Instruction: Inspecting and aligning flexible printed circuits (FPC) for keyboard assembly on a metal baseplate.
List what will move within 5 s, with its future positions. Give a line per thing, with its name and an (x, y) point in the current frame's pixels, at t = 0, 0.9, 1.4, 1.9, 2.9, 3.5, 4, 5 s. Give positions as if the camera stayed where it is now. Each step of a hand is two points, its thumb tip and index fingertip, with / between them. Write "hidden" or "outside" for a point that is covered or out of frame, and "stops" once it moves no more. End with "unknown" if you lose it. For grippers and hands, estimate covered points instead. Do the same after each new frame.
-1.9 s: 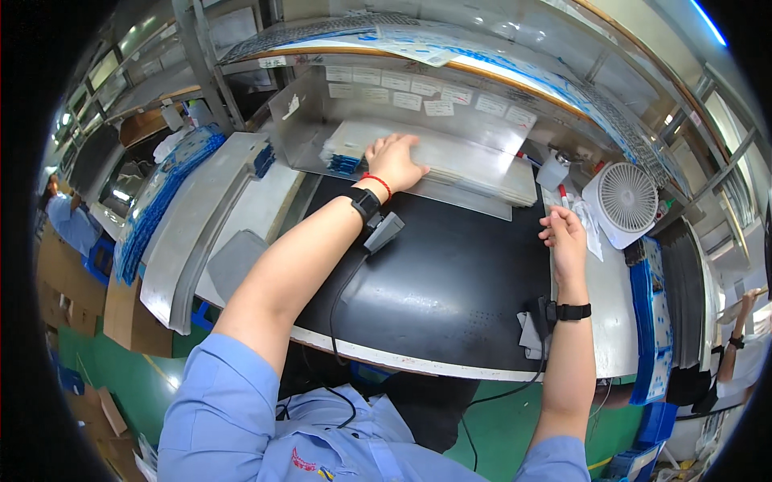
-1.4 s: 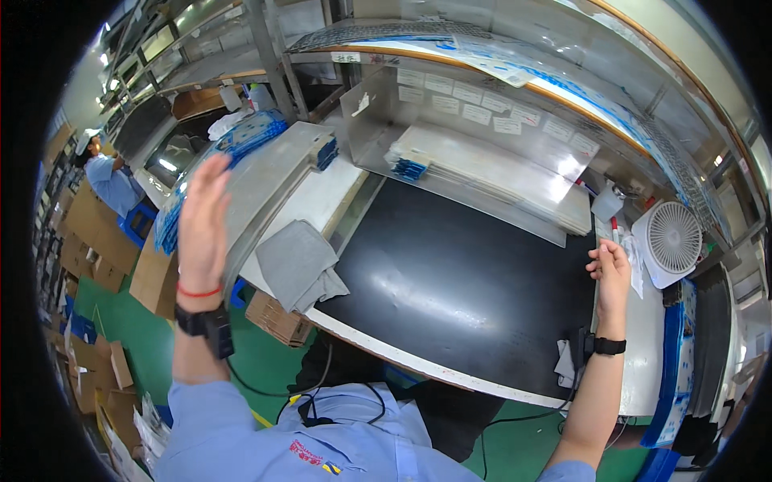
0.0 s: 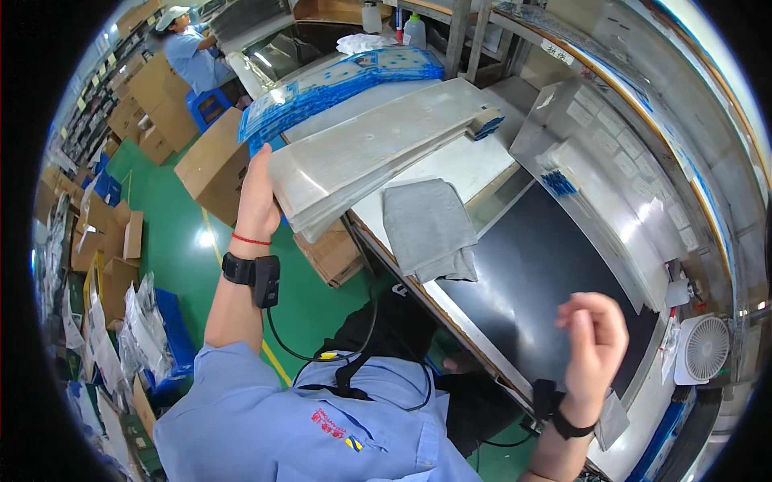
stack of translucent keyboard circuit sheets: (376, 142) (365, 145) (380, 139) (459, 194) (578, 309) (577, 307) (565, 316) (563, 325)
left hand: (263, 148)/(284, 146) (265, 157)/(274, 146) (294, 146)/(303, 132) (342, 178)/(415, 170) (501, 194)/(518, 195) (490, 159)/(520, 161) (507, 161)/(536, 178) (519, 174)/(542, 182)
right hand: (577, 311)/(576, 300) (447, 321)/(442, 313) (434, 279)/(416, 264) (490, 250)/(482, 204) (632, 397)/(652, 381) (632, 404)/(656, 383) (635, 407)/(657, 375) (636, 404)/(653, 377)

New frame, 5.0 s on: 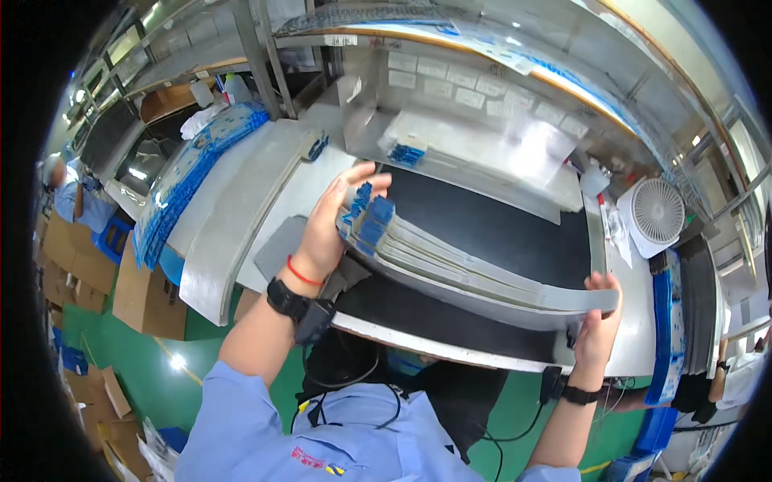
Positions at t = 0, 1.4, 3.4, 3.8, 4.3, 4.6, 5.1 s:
stack of translucent keyboard circuit sheets: (470, 280) (486, 244) (485, 247) (490, 251) (499, 311) (503, 327) (497, 329)
left hand: (333, 177)/(370, 166) (342, 160)/(357, 142) (366, 171)/(381, 157) (388, 209)/(397, 182) (407, 221)/(403, 216) (353, 286)/(375, 294) (364, 319)/(404, 379)
right hand: (596, 312)/(607, 271) (633, 286)/(629, 257) (621, 263)/(606, 264) (591, 301)/(597, 281) (613, 303)/(608, 296) (615, 312)/(612, 307) (613, 331)/(626, 322)

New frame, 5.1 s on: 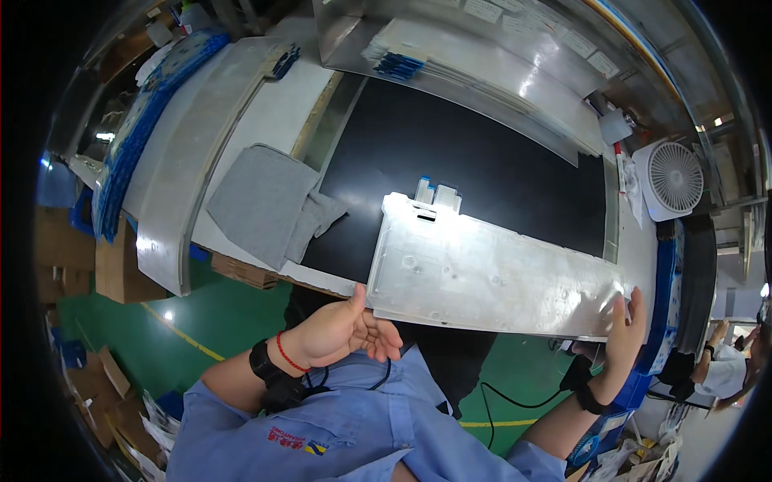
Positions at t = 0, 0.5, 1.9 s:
stack of translucent keyboard circuit sheets: (497, 277) (504, 285) (498, 293)
left hand: (347, 273)/(396, 345) (373, 297)/(405, 342) (391, 336)/(396, 350)
right hand: (622, 300)/(634, 291) (616, 306)/(625, 299) (468, 344)/(454, 324)

